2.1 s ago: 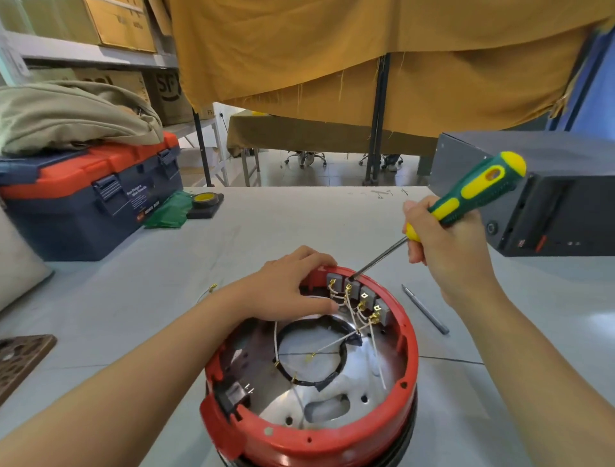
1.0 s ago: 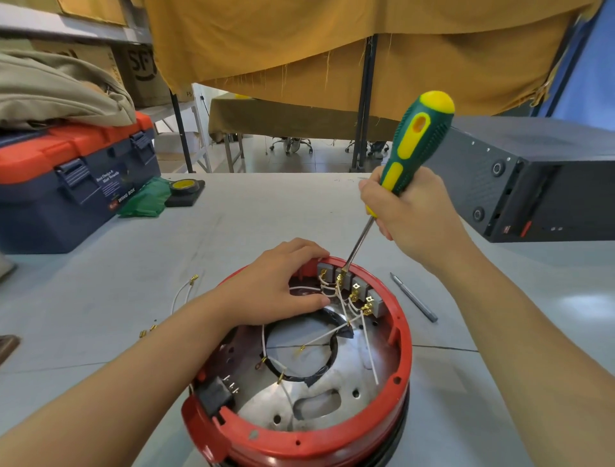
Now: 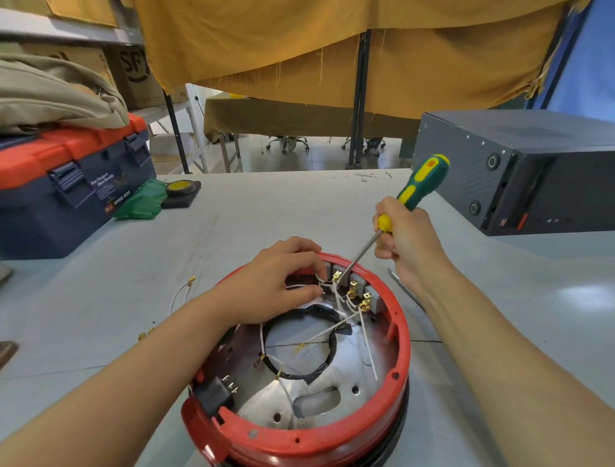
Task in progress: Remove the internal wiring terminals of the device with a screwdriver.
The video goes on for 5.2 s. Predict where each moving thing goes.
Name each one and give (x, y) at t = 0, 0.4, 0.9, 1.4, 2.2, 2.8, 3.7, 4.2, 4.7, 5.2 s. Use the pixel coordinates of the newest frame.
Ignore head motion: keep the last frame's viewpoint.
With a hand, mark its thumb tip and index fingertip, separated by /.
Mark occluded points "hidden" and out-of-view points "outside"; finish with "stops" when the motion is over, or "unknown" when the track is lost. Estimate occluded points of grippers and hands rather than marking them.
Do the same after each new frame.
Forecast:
green and yellow screwdriver: (402, 202) (440, 186) (441, 193) (445, 203) (439, 203) (442, 198) (438, 184) (448, 203) (456, 205) (401, 236)
round red and black appliance base: (299, 364) (299, 363) (298, 363) (299, 363) (303, 359) (311, 358) (309, 357) (310, 357) (309, 356) (315, 363)
short white wire with brass terminals: (337, 299) (337, 299) (337, 299) (337, 299) (337, 299) (337, 299) (337, 299) (350, 300) (333, 297) (275, 274)
left hand: (322, 288)/(328, 280) (322, 283)/(329, 279) (324, 280)/(329, 281) (323, 277)/(325, 284) (292, 253)/(317, 245) (310, 248)/(338, 244) (340, 271)/(342, 278) (345, 273)/(339, 285) (335, 267)/(332, 282) (260, 241)/(266, 255)
right hand: (376, 211)/(384, 218) (407, 187)/(415, 203) (408, 192)/(417, 211) (419, 189)/(421, 209) (404, 188)/(398, 219) (408, 184)/(406, 222) (407, 183)/(411, 205) (419, 196)/(420, 216) (431, 189)/(425, 210) (353, 229)/(351, 225)

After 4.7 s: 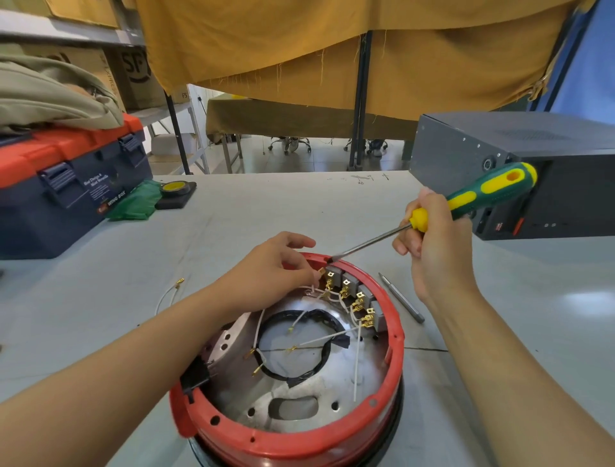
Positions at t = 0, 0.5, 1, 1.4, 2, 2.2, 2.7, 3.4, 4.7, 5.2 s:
green and yellow screwdriver: (442, 210) (384, 241) (360, 277) (363, 274) (368, 270) (371, 268) (373, 240) (431, 218) (428, 233) (438, 226)
short white wire with brass terminals: (309, 304) (246, 281) (95, 365) (91, 380) (103, 392) hidden hidden hidden hidden hidden
left hand: (321, 272)/(317, 287) (243, 245)/(249, 259) (122, 330)/(127, 331) (111, 347)/(106, 355) (202, 293)/(209, 275) (261, 299)/(266, 251) (290, 297)/(286, 241) (283, 275)/(247, 258) (313, 300)/(318, 243) (314, 301)/(319, 244)
right hand: (417, 193)/(411, 214) (336, 233)/(334, 230) (321, 269)/(316, 262) unknown

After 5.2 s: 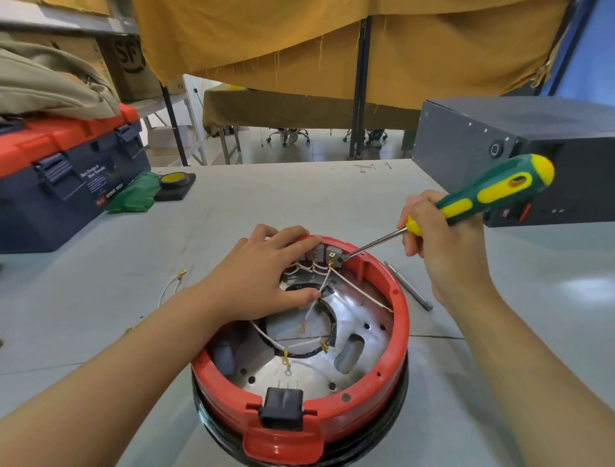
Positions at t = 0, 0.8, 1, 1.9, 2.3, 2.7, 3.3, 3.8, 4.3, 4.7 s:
green and yellow screwdriver: (450, 210) (449, 211) (429, 214) (419, 229) (412, 188) (429, 180) (464, 214) (456, 236) (452, 240) (464, 229)
round red and black appliance base: (300, 347) (301, 347) (300, 347) (300, 348) (299, 349) (299, 350) (286, 352) (288, 356) stops
right hand: (409, 201)/(405, 228) (410, 205)/(402, 230) (394, 209)/(388, 237) (367, 221)/(379, 244) (372, 185)/(379, 216) (388, 184)/(385, 213) (422, 196)/(417, 233) (411, 215)/(409, 257) (410, 220)/(410, 264) (423, 213)/(413, 249)

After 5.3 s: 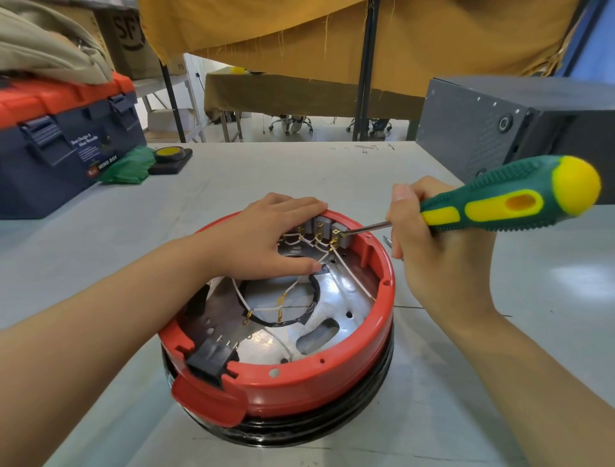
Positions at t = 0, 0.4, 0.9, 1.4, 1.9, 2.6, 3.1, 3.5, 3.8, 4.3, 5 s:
green and yellow screwdriver: (452, 212) (472, 191) (465, 200) (472, 187) (476, 180) (468, 188) (490, 180) (488, 175) (482, 175) (468, 188) (476, 178)
left hand: (323, 264)/(332, 199) (326, 265)/(332, 199) (328, 264)/(331, 199) (323, 262)/(332, 199) (320, 255)/(327, 231) (319, 255)/(328, 245) (308, 229)/(313, 206) (317, 246)/(327, 194) (328, 256)/(344, 201) (328, 248)/(335, 223) (325, 250)/(336, 244)
right hand: (406, 183)/(401, 229) (424, 174)/(411, 214) (418, 179)/(411, 225) (427, 168)/(415, 207) (430, 167)/(420, 205) (426, 176)/(417, 212) (446, 157)/(434, 194) (440, 153)/(430, 193) (437, 152)/(425, 196) (417, 171)/(414, 217) (428, 165)/(418, 201)

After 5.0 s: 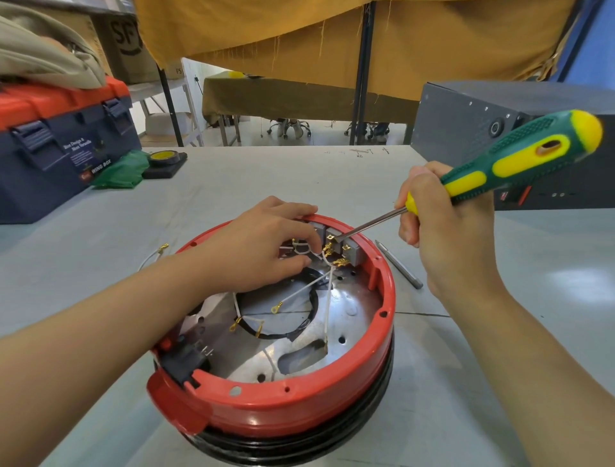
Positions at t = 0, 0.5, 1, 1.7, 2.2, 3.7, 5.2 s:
green and yellow screwdriver: (461, 184) (463, 179) (464, 185) (459, 189) (456, 189) (479, 181) (476, 184)
left hand: (314, 256)/(325, 249) (315, 254)/(323, 250) (315, 255)/(324, 251) (314, 256)/(321, 251) (316, 257)/(322, 254) (323, 276)/(330, 215) (325, 263)/(334, 244)
right hand: (414, 170)/(404, 206) (419, 167)/(409, 201) (414, 169)/(404, 209) (408, 171)/(404, 215) (412, 175)/(401, 211) (430, 153)/(418, 206) (422, 173)/(414, 211)

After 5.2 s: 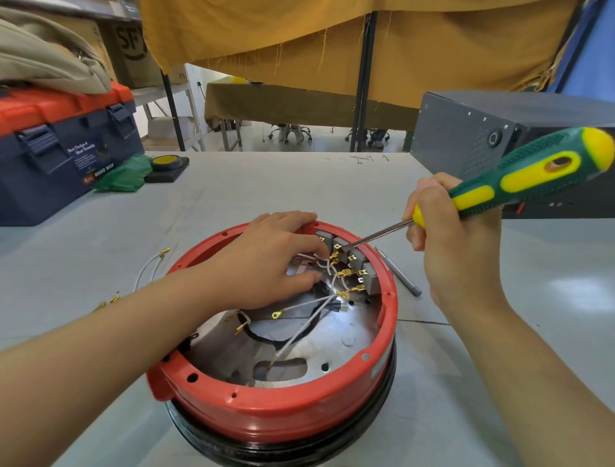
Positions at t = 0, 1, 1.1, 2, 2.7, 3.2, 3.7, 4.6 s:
green and yellow screwdriver: (473, 195) (462, 203) (459, 204) (475, 198) (487, 195) (475, 197) (454, 209) (465, 186)
left hand: (325, 270)/(334, 251) (323, 268)/(333, 254) (322, 269)/(332, 255) (322, 264)/(333, 255) (315, 260)/(316, 212) (328, 270)/(333, 217) (327, 268)/(337, 220) (323, 269)/(335, 251)
right hand: (421, 183)/(413, 220) (416, 183)/(415, 226) (409, 184)/(416, 226) (426, 184)/(420, 220) (437, 174)/(429, 213) (429, 176)/(415, 217) (409, 190)/(405, 230) (416, 175)/(410, 210)

